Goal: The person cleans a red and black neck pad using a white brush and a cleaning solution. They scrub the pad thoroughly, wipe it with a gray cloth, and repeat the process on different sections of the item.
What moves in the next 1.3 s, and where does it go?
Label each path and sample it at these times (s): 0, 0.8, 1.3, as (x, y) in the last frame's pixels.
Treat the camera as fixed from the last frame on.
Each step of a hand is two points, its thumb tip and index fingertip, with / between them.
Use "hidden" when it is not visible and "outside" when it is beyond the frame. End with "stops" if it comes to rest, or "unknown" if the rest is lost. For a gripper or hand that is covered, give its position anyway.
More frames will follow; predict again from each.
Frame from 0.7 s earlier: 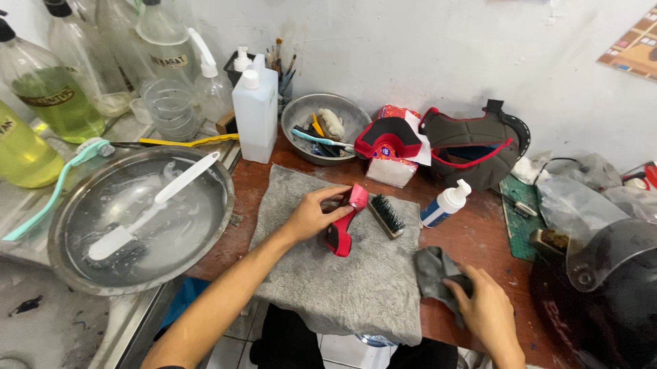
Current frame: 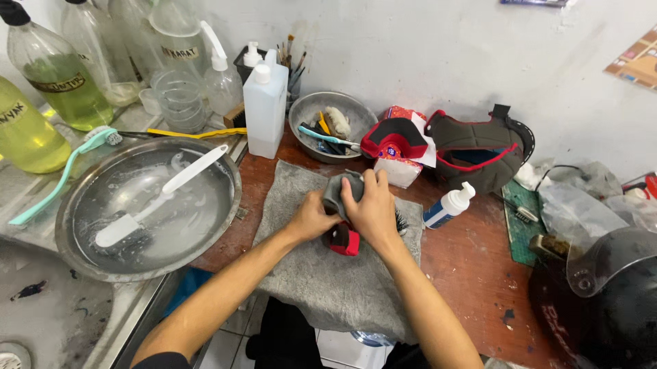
small dark gray cloth: (343, 192) (353, 182) (354, 173)
left hand: (347, 221)/(344, 212) (355, 215)/(350, 198) (354, 218)/(353, 194)
right hand: (345, 186)/(363, 190) (360, 171)/(373, 172) (362, 161)/(359, 178)

